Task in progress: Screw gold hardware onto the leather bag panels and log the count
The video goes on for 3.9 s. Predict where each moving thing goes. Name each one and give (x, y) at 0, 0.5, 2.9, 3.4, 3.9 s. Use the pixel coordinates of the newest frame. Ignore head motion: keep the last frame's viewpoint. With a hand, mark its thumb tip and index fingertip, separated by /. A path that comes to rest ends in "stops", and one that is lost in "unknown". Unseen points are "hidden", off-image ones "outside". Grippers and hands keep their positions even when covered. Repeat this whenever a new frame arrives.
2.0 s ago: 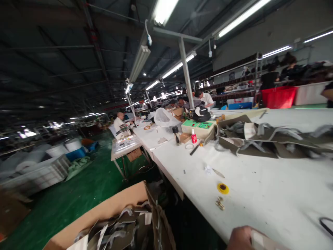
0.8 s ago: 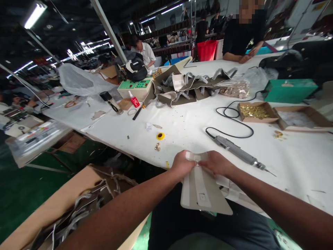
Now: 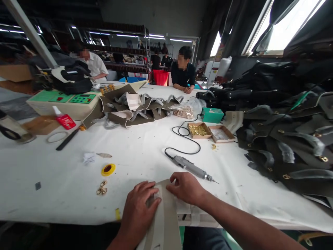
beige and olive leather bag panel: (164, 222) (162, 214) hidden hidden (163, 207)
right hand: (168, 187)/(171, 186) (221, 149)/(220, 149) unknown

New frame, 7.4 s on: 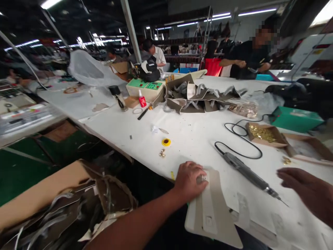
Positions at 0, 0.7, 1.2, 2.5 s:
beige and olive leather bag panel: (210, 208) (212, 215) (213, 215) (213, 212)
gray electric screwdriver: (249, 174) (249, 174) (249, 174) (234, 152)

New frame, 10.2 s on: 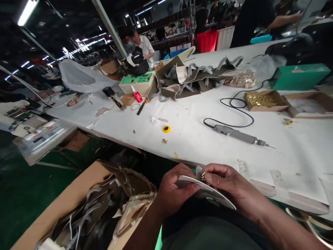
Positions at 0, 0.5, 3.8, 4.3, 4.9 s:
beige and olive leather bag panel: (207, 192) (213, 205) (203, 148) (205, 149) (203, 169)
gold ring fitting: (203, 176) (213, 187) hidden hidden hidden
left hand: (202, 188)/(198, 185) (212, 201)/(209, 199) (206, 157)/(205, 149) (208, 156)/(208, 149) (211, 154)/(208, 148)
right hand: (205, 176)/(203, 180) (214, 187)/(213, 192) (212, 152)/(210, 149) (212, 152)/(211, 152) (213, 152)/(212, 151)

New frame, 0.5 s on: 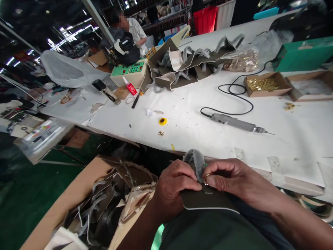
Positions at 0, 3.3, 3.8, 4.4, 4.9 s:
beige and olive leather bag panel: (206, 197) (199, 139) (201, 139) (199, 160) (202, 167)
left hand: (205, 193)/(202, 191) (202, 148)/(201, 139) (204, 146)/(204, 140) (207, 144)/(205, 139) (206, 144)/(205, 139)
right hand: (207, 180)/(207, 183) (208, 143)/(206, 139) (208, 142)/(207, 143) (209, 142)/(208, 142) (210, 141)/(210, 142)

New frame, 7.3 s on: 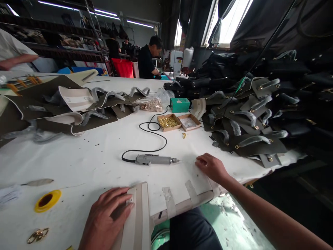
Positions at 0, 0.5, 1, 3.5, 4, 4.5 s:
beige and olive leather bag panel: (135, 222) (135, 229) (133, 240) hidden hidden outside
right hand: (199, 161)/(198, 161) (223, 156)/(223, 157) unknown

